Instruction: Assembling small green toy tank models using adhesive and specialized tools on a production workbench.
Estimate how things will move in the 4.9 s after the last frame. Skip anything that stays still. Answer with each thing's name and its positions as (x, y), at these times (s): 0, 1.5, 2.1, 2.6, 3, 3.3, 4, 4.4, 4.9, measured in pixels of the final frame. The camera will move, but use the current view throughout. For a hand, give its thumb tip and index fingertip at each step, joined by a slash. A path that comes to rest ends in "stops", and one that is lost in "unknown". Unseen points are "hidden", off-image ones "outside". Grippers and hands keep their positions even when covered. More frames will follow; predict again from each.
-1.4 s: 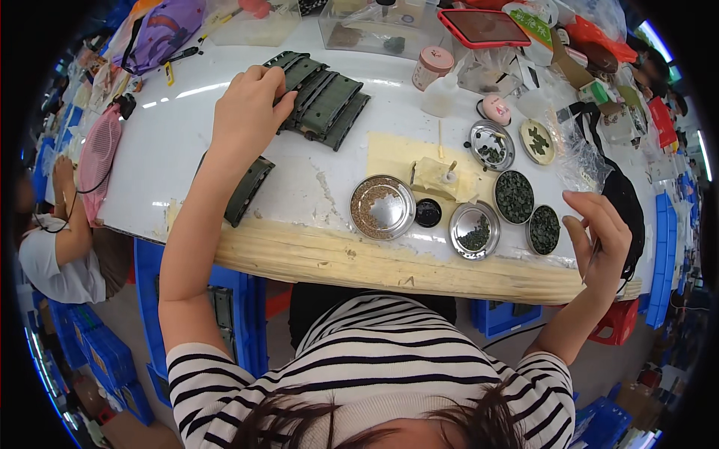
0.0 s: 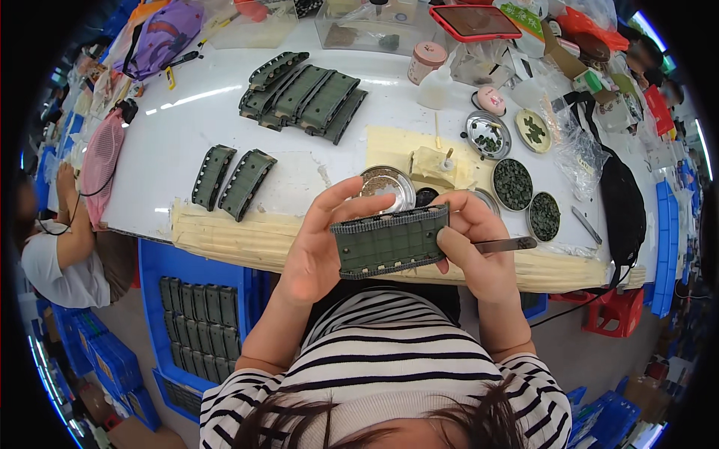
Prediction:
green camouflage toy tank hull: (390, 242) (407, 264) (403, 257) (396, 285) (373, 254) (347, 240) (382, 246) (404, 253) (404, 254)
metal tweezers: (494, 246) (479, 259) (490, 282) (460, 297) (446, 307) (526, 247) (506, 229) (512, 249) (490, 276)
left hand: (271, 289)/(363, 179) (408, 280)/(422, 238) (404, 266)/(409, 226) (397, 300)/(397, 244) (361, 251)/(390, 224) (330, 227)/(357, 207) (384, 239)/(377, 198) (405, 237)/(412, 254) (399, 222)/(414, 246)
right hand: (435, 237)/(427, 208) (436, 250)/(412, 215) (467, 227)/(472, 213) (422, 313)/(415, 241) (411, 305)/(424, 230) (530, 230)/(494, 220) (481, 224)/(478, 220) (477, 250)/(471, 238) (439, 287)/(443, 254)

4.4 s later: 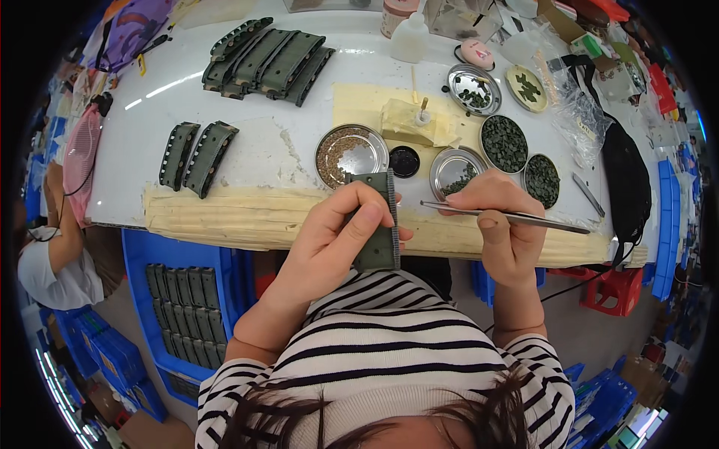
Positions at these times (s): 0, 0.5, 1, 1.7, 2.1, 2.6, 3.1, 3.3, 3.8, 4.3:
green camouflage toy tank hull: (375, 221) (374, 222) (372, 222) (369, 223) (368, 222) (325, 192) (313, 189) (320, 186) (327, 191) (327, 192)
metal tweezers: (504, 217) (476, 250) (441, 266) (430, 269) (430, 269) (473, 184) (493, 197) (482, 223) (458, 211) (455, 210)
left hand: (374, 203)/(385, 222) (367, 186)/(386, 213) (357, 182)/(382, 208) (354, 183)/(380, 205) (356, 185)/(380, 205) (324, 198)/(318, 142) (297, 180)/(313, 151) (307, 176)/(323, 154) (318, 182)/(326, 158) (317, 183)/(331, 159)
right hand: (461, 217)/(454, 202) (414, 262)/(416, 221) (393, 262)/(392, 222) (382, 265)/(389, 224) (384, 257)/(388, 224) (437, 170)/(433, 165) (460, 179)/(447, 170) (459, 215)/(430, 200) (444, 211)/(407, 191) (418, 205)/(399, 192)

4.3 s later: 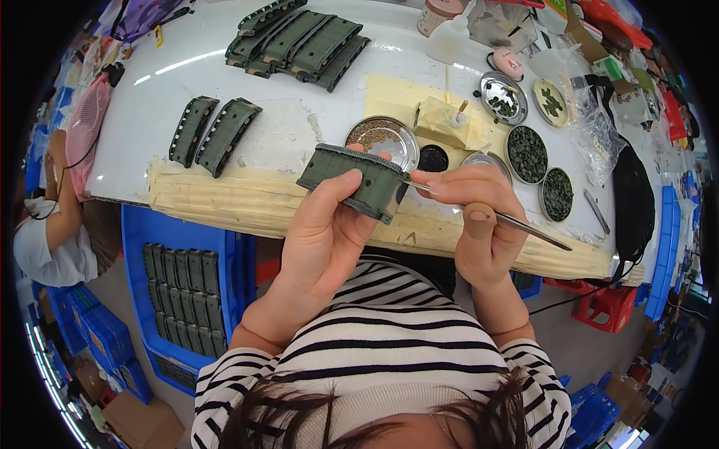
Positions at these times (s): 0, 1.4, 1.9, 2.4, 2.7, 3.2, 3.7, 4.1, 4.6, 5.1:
green camouflage toy tank hull: (354, 183) (355, 186) (359, 188) (361, 189) (363, 190) (359, 191) (360, 190) (357, 191) (307, 172) (308, 175)
metal tweezers: (489, 214) (480, 254) (481, 255) (478, 256) (480, 259) (476, 260) (469, 260) (468, 259) (438, 182) (453, 190)
left hand: (347, 173)/(359, 150) (347, 181)/(359, 145) (349, 184)/(361, 147) (352, 184)/(361, 148) (349, 184)/(364, 147) (349, 185)/(363, 146) (349, 186)/(359, 149) (348, 186)/(358, 149) (306, 162)/(310, 136) (304, 166)/(290, 125)
right hand: (453, 206)/(435, 191) (437, 243)/(436, 216) (448, 236)/(440, 216) (454, 239)/(442, 214) (450, 270)/(444, 219) (440, 272)/(439, 222) (435, 252)/(435, 218) (437, 255)/(433, 218) (401, 179)/(406, 170) unknown

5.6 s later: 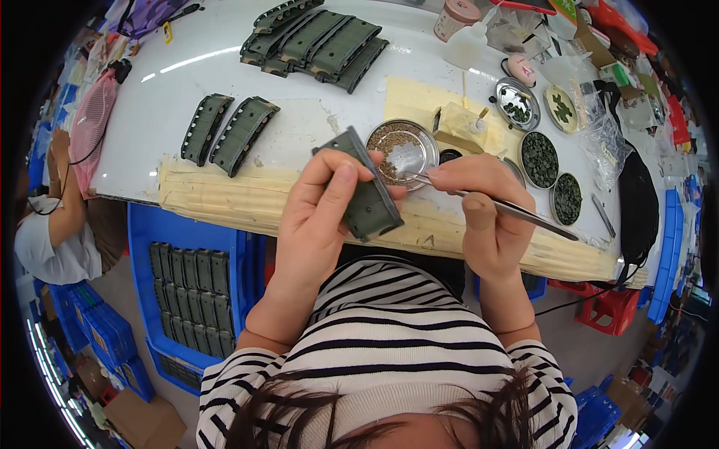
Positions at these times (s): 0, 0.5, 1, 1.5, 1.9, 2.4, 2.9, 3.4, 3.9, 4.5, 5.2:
green camouflage toy tank hull: (359, 185) (403, 202) (395, 187) (399, 190) (366, 182) (353, 180) (355, 175) (359, 171) (369, 173) (369, 172) (374, 176)
metal tweezers: (494, 205) (505, 223) (498, 233) (514, 213) (508, 191) (531, 250) (512, 189) (527, 222) (495, 237) (491, 243) (485, 276)
left hand: (342, 164)/(366, 175) (382, 172)/(402, 198) (394, 186)/(405, 195) (398, 181)/(401, 151) (369, 180)/(361, 132) (350, 168)/(350, 137) (346, 161)/(355, 137) (346, 159)/(358, 137) (358, 161)/(371, 139) (362, 163)/(372, 139) (363, 165)/(373, 136)
right hand: (446, 193)/(441, 179) (463, 213)/(452, 196) (445, 221)/(443, 198) (488, 197)/(465, 186) (478, 172)/(472, 171) (494, 232)/(479, 215) (478, 173)/(473, 172) (496, 206)/(479, 198) (480, 243)/(434, 215) (467, 244)/(431, 213) (447, 286)/(431, 237)

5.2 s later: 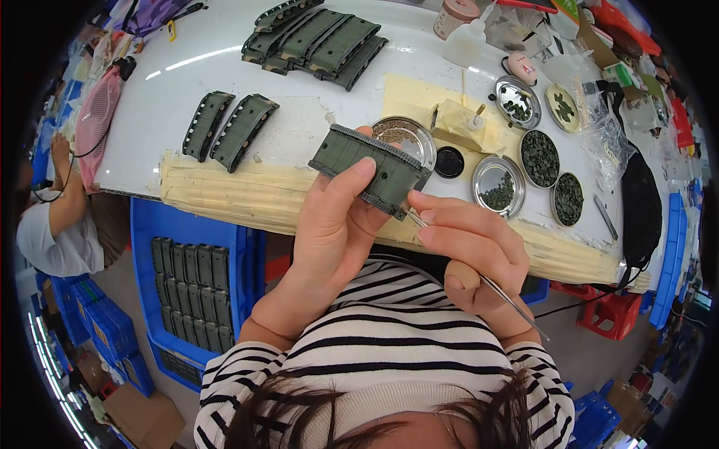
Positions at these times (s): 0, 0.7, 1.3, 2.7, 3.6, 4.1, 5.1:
green camouflage toy tank hull: (370, 172) (352, 145) (366, 125) (395, 233) (386, 214) (421, 221) (421, 226)
metal tweezers: (477, 273) (531, 252) (526, 251) (552, 173) (560, 177) (533, 216) (478, 254)
left hand: (358, 161)/(370, 133) (280, 127)/(367, 107) (306, 117)/(379, 121) (388, 250)/(404, 191) (397, 228)/(400, 180) (425, 243)/(433, 186) (423, 245)/(434, 184)
right hand: (438, 282)/(424, 232) (550, 286)/(514, 214) (533, 268)/(501, 207) (549, 174)/(550, 160) (554, 167)/(556, 152) (479, 208)/(487, 197) (465, 215)/(469, 193)

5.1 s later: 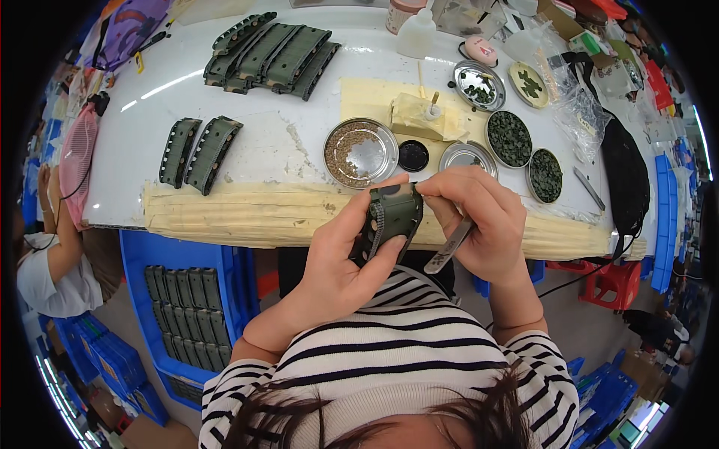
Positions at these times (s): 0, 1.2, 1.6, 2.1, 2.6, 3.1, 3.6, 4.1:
green camouflage toy tank hull: (391, 223) (396, 226) (381, 217) (379, 218) (385, 224) (387, 229) (380, 234) (380, 235)
metal tweezers: (452, 244) (477, 250) (554, 182) (548, 177) (564, 184) (495, 253) (450, 243) (419, 261)
right hand: (434, 206)/(432, 183) (451, 204)/(452, 187) (544, 182)/(549, 179) (548, 179)/(552, 173) (558, 174)/(556, 157) (442, 205)/(444, 190) (409, 209)/(407, 193) (410, 221)/(402, 196)

